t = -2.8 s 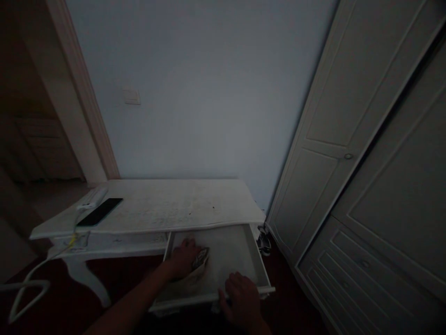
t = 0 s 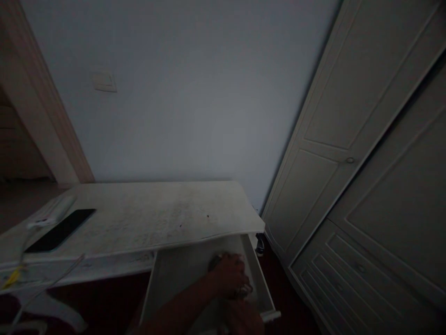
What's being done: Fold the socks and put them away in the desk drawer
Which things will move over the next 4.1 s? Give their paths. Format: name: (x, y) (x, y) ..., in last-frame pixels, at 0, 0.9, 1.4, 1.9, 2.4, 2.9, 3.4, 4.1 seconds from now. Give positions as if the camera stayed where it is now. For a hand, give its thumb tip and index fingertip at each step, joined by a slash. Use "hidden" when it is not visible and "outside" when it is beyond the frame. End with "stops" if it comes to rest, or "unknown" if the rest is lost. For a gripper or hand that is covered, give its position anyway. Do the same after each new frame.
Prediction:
beige patterned sock bundle: (233, 277) (187, 275) (226, 278) (193, 301) (192, 262) (236, 288) (190, 302) (222, 254)
left hand: (240, 293)/(247, 287) (184, 267)/(194, 259) (233, 284)/(237, 278) (196, 293)/(205, 285) (190, 251)/(195, 240) (234, 292)/(239, 287) (193, 286)/(201, 277) (222, 248)/(225, 239)
right hand: (220, 319)/(224, 315) (217, 319)/(222, 312) (217, 318)/(221, 312) (219, 317)/(223, 316) (218, 316)/(223, 314) (219, 315)/(222, 309) (219, 316)/(223, 315) (212, 316)/(222, 310)

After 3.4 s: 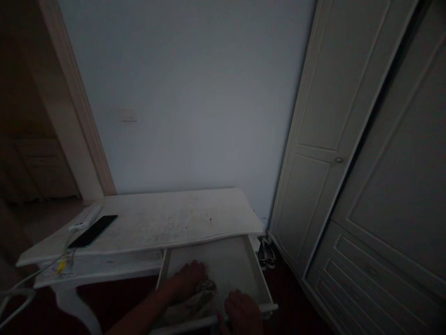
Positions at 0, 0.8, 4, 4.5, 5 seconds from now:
beige patterned sock bundle: (196, 299) (225, 255) (187, 298) (190, 298) (192, 299)
white desk drawer: (213, 280) (211, 281) (208, 248) stops
left hand: (198, 284)/(206, 277) (224, 249)/(228, 242) (192, 285)/(191, 275) (182, 282)/(183, 276) unknown
right hand: (221, 308)/(225, 307) (215, 310)/(225, 306) (193, 284)/(185, 276) unknown

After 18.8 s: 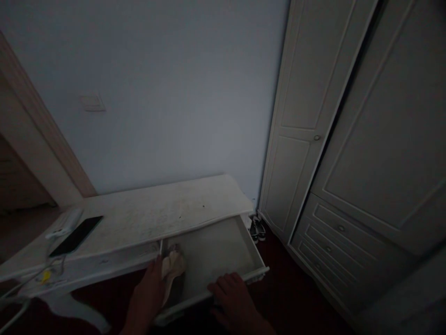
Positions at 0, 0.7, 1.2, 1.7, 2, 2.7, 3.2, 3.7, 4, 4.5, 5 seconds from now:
beige patterned sock bundle: (172, 271) (173, 261) (173, 276) (201, 262) (205, 261) (206, 251) (193, 245) (215, 234) (229, 241) (191, 281) (187, 243)
white desk drawer: (209, 259) (207, 261) (209, 259) (207, 260) (209, 261) (208, 266) stops
left hand: (163, 273)/(161, 257) (166, 245)/(164, 246) (163, 279)/(164, 262) (190, 283)/(193, 256) (192, 280)/(200, 247) (202, 268)/(212, 241) (180, 260)/(187, 238) (225, 234)/(220, 223) (236, 254)/(241, 241) (186, 291)/(202, 273) (188, 243)/(195, 230)
right hand: (211, 316)/(208, 290) (211, 312)/(209, 290) (210, 311)/(208, 290) (206, 304)/(210, 288) (207, 303)/(214, 292) (211, 321)/(220, 305) (205, 319)/(218, 303) (207, 321)/(217, 304) (207, 322)/(217, 306) (205, 315)/(212, 299) (204, 320)/(215, 303)

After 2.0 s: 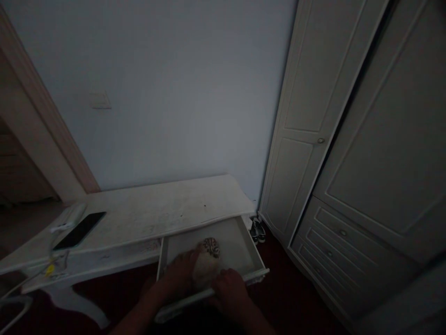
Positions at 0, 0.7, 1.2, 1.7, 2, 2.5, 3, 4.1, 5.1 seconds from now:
beige patterned sock bundle: (205, 261) (207, 250) (194, 244) (215, 234) (230, 242) (191, 279) (188, 242) (220, 256) (185, 242)
white desk drawer: (209, 261) (208, 266) (208, 267) (208, 267) (208, 266) (211, 265) (210, 266) (209, 266) (210, 270)
left hand: (192, 279)/(200, 247) (202, 267)/(213, 241) (181, 258)/(188, 237) (226, 235)/(221, 223) (236, 255)/(241, 242) (186, 289)/(202, 272) (189, 241)/(195, 229) (222, 266)/(229, 255) (191, 241)/(193, 231)
right hand: (207, 302)/(214, 292) (210, 321)/(219, 305) (204, 318)/(217, 303) (206, 320)/(216, 304) (206, 321)/(216, 305) (205, 315)/(212, 299) (203, 319)/(214, 303) (198, 325)/(213, 305) (194, 330)/(212, 305)

